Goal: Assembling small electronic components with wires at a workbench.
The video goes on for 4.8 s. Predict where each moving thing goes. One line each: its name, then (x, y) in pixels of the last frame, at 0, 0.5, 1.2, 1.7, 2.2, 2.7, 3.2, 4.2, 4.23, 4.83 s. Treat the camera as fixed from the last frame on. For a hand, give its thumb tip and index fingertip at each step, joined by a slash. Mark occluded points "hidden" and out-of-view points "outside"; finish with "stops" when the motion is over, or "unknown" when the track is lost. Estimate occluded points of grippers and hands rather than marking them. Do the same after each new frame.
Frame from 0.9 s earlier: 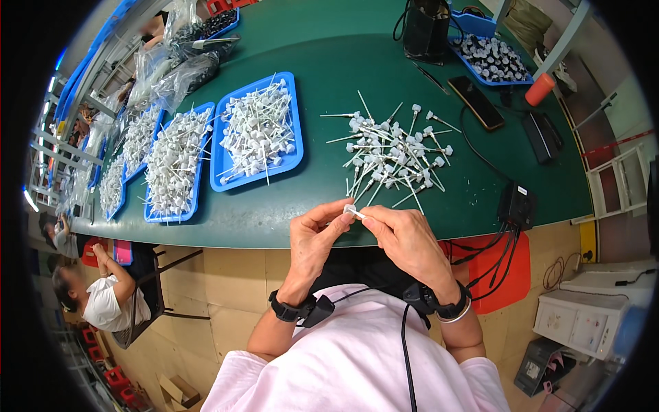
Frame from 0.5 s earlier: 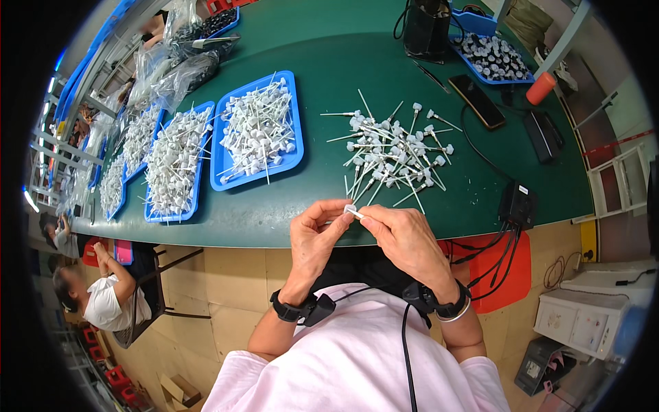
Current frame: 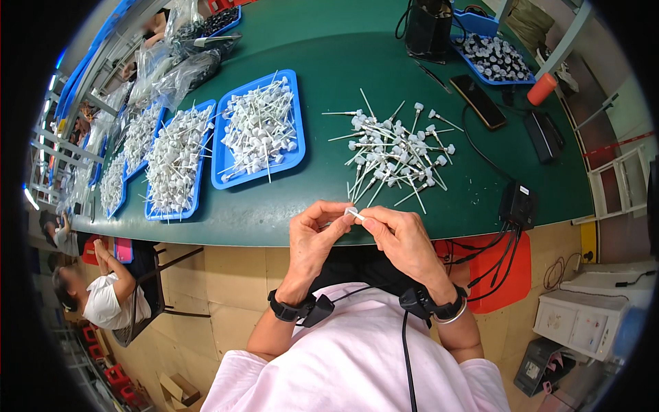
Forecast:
white pointed hand tool: (361, 217) (359, 218) (371, 217) (365, 219) (363, 218) (368, 217) (366, 218) (375, 211) (375, 211) (363, 212)
left hand: (349, 219)/(349, 206) (348, 219)/(347, 209) (351, 211)/(354, 202) (351, 213)/(352, 202) (350, 215)/(351, 204) (350, 213)/(350, 204) (351, 212)/(352, 206) (347, 209)/(348, 196) (346, 206)/(348, 193) (350, 211)/(349, 198)
right hand: (365, 219)/(362, 217) (364, 220)/(360, 224) (375, 226)/(374, 217) (370, 224)/(371, 220) (369, 222)/(366, 213) (373, 219)/(366, 220) (372, 225)/(369, 213) (377, 223)/(379, 212) (378, 222)/(382, 211) (367, 222)/(368, 210)

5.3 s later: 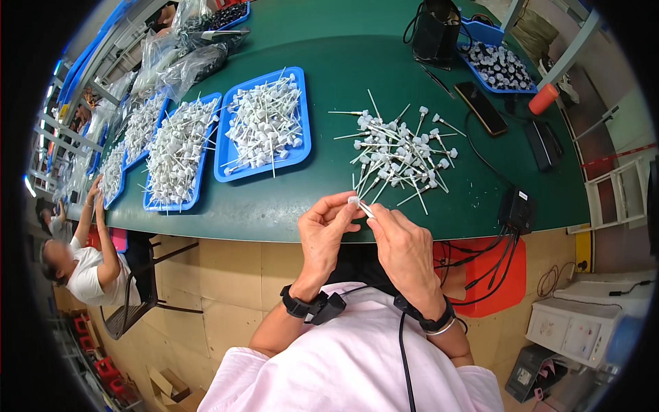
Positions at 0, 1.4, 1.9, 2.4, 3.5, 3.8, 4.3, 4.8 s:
right hand: (371, 222)/(375, 211) (370, 219)/(371, 210) (370, 219)/(370, 211) (372, 216)/(371, 213) (375, 218)/(375, 217) (374, 216)/(372, 215) (373, 216)/(379, 223) (379, 217)/(380, 211)

